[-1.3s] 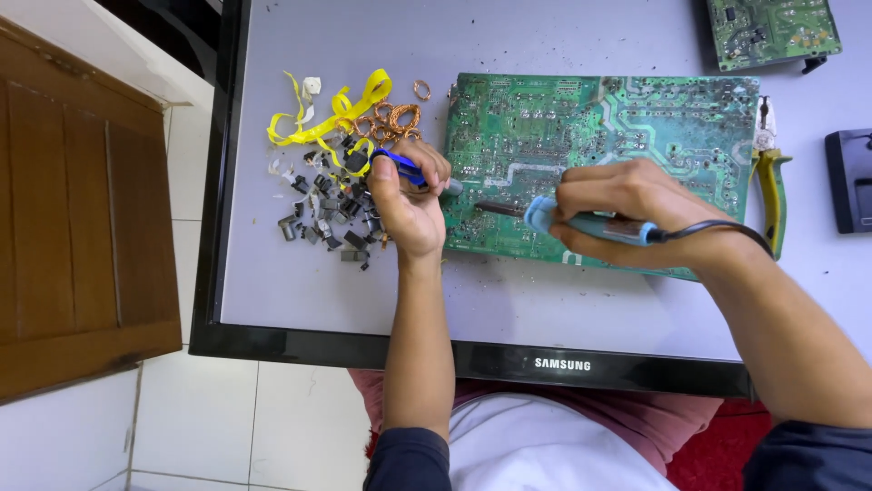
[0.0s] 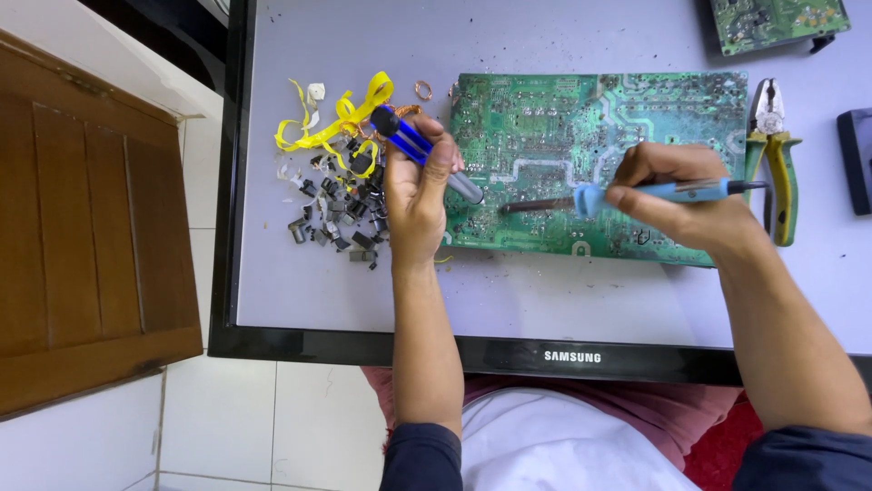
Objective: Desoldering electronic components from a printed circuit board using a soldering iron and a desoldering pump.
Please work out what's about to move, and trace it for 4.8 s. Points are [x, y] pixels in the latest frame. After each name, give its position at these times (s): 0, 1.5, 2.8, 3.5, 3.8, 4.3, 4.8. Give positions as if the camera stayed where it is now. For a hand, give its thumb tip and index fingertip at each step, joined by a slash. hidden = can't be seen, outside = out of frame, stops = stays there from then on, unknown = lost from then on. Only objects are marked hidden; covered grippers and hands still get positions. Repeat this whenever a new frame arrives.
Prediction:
light blue soldering iron: [606, 198] [571, 228] [605, 198] [578, 201] [587, 199] [585, 199] [584, 187]
blue and silver desoldering pump: [426, 155] [394, 158] [439, 172] [368, 166] [384, 164] [397, 162] [395, 162]
left hand: [447, 147]/[443, 132] [392, 146]/[408, 135] [440, 170]/[458, 162] [382, 153]/[365, 141] [396, 149]/[381, 139] [412, 150]/[400, 144] [409, 149]/[399, 146]
right hand: [606, 195]/[623, 203] [575, 246]/[585, 242] [619, 185]/[643, 198] [590, 196]/[596, 201] [601, 188]/[607, 195] [598, 187]/[604, 195] [600, 173]/[608, 182]

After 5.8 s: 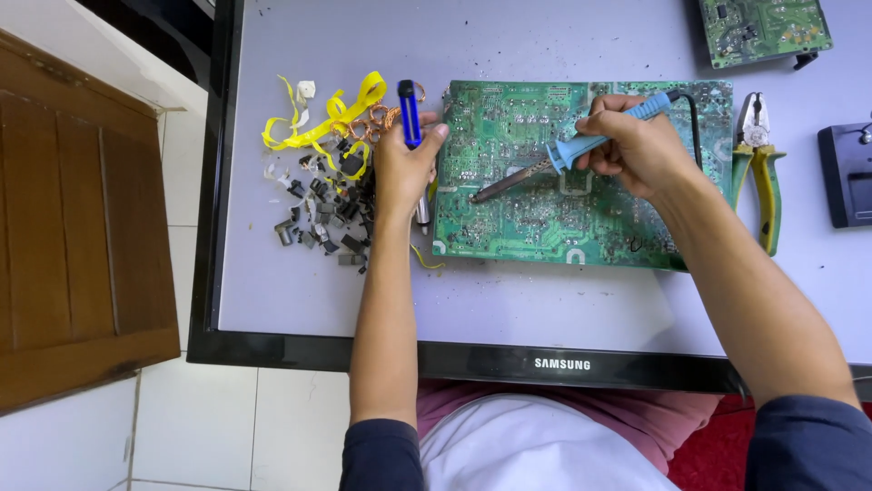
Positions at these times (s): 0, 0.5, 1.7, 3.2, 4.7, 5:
light blue soldering iron: [572, 150] [560, 136] [564, 151] [557, 238] [563, 239] [569, 239]
left hand: [441, 128]/[433, 121] [447, 135]/[442, 135] [445, 136]/[443, 135] [442, 135]/[439, 134] [432, 143]/[430, 143] [431, 140]/[428, 140]
right hand: [579, 124]/[597, 141] [559, 116]/[578, 122] [573, 142]/[585, 143] [554, 244]/[567, 258] [575, 230]/[582, 247] [582, 230]/[591, 248]

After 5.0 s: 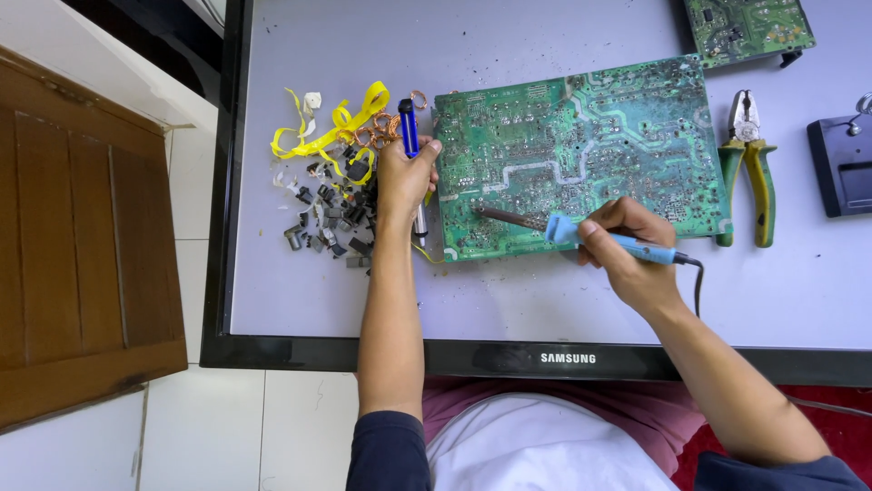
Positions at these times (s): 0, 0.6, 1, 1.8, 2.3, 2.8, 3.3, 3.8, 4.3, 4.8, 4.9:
light blue soldering iron: [571, 233] [582, 208] [580, 189] [565, 159] [558, 140] [548, 128] [553, 139] [549, 124] [549, 137] [565, 138] [561, 138]
right hand: [583, 224]/[593, 241] [597, 193]/[608, 210] [592, 166]/[605, 182] [563, 157]/[575, 153] [553, 116]/[573, 126] [544, 101]/[573, 108] [555, 125]/[569, 123] [548, 102]/[580, 106] [547, 120]/[572, 116] [570, 116]/[589, 120] [563, 118]/[583, 123]

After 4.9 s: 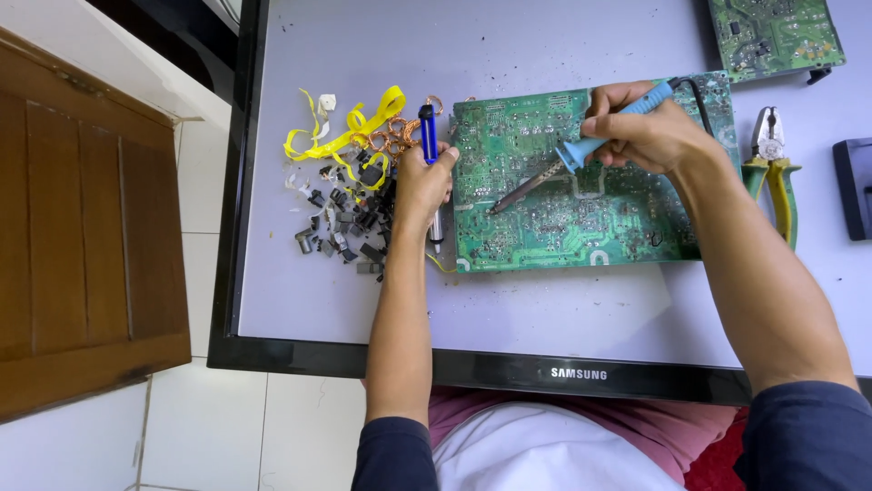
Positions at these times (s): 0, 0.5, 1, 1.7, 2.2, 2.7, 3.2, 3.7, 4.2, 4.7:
light blue soldering iron: [580, 150] [574, 151] [561, 161] [597, 194] [592, 187] [573, 214] [589, 209] [600, 234] [582, 218] [584, 218]
blue and silver desoldering pump: [432, 173] [433, 173] [432, 172] [431, 173] [430, 174] [429, 175] [399, 150] [400, 159] [419, 176] [427, 162]
left hand: [454, 152]/[453, 154] [454, 154]/[453, 154] [453, 151]/[451, 152] [451, 150]/[450, 153] [451, 151]/[449, 154] [450, 151]/[447, 154] [404, 120]/[397, 112] [402, 139]/[400, 123] [384, 141]/[428, 168] [427, 148]/[447, 141]
right hand: [583, 129]/[605, 135] [568, 126]/[605, 132] [555, 159]/[583, 160] [598, 185]/[608, 191] [596, 166]/[610, 180] [568, 216]/[575, 223] [590, 210]/[598, 210] [598, 243]/[605, 234] [585, 216]/[591, 216] [592, 207]/[594, 211]

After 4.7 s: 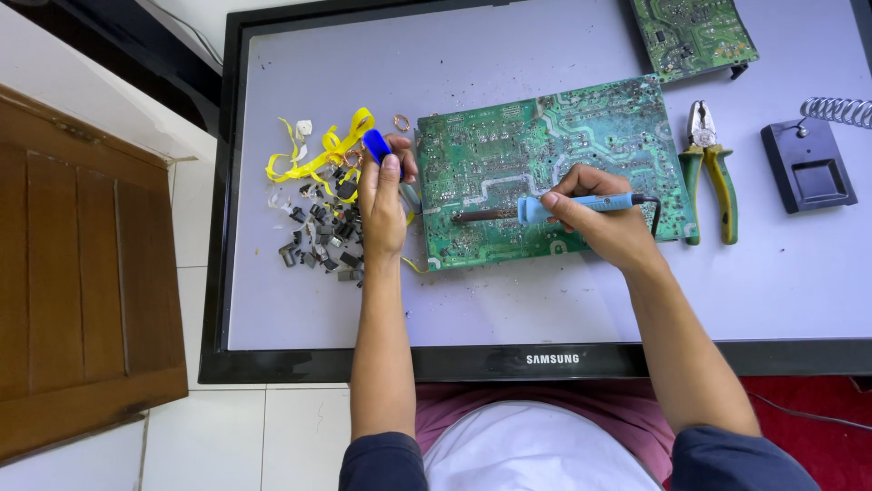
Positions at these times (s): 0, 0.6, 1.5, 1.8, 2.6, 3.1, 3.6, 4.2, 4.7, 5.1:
light blue soldering iron: [540, 209] [552, 209] [558, 213] [576, 203] [580, 200] [601, 158] [597, 157] [601, 165] [584, 195] [599, 169]
blue and silver desoldering pump: [391, 168] [358, 183] [403, 189] [413, 188] [361, 187] [375, 193] [383, 176] stops
left hand: [389, 155]/[408, 148] [336, 172]/[354, 158] [389, 178]/[407, 168] [405, 179]/[424, 171] [369, 170]/[367, 165] [329, 174]/[379, 190] [371, 161]/[393, 163] stops
right hand: [544, 197]/[548, 202] [558, 198]/[563, 203] [559, 215]/[563, 210] [589, 187]/[593, 196] [596, 174]/[599, 195] [614, 147]/[611, 146] [614, 127]/[624, 130] [613, 140]/[625, 142] [579, 187]/[596, 179] [610, 145]/[626, 160]

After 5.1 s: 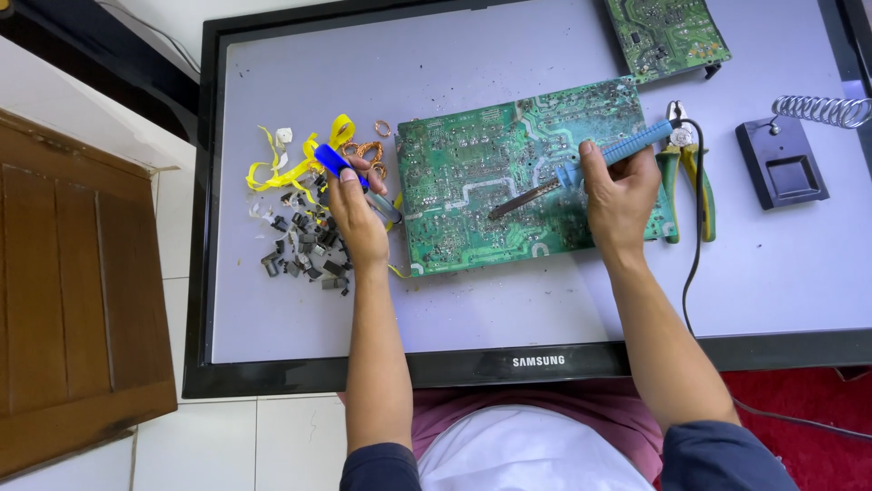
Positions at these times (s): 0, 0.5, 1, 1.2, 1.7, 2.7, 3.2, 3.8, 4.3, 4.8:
left hand: [346, 172]/[368, 170] [335, 172]/[356, 170] [337, 170]/[357, 168] [335, 173]/[356, 170] [331, 184]/[350, 175] [330, 194]/[349, 186] stops
right hand: [588, 146]/[604, 161] [600, 137]/[604, 151] [592, 140]/[596, 147] [603, 135]/[607, 145] [592, 138]/[598, 145] [578, 147]/[588, 156] [603, 140]/[604, 151] [586, 144]/[596, 152] [595, 149]/[605, 151] [565, 160]/[574, 160]

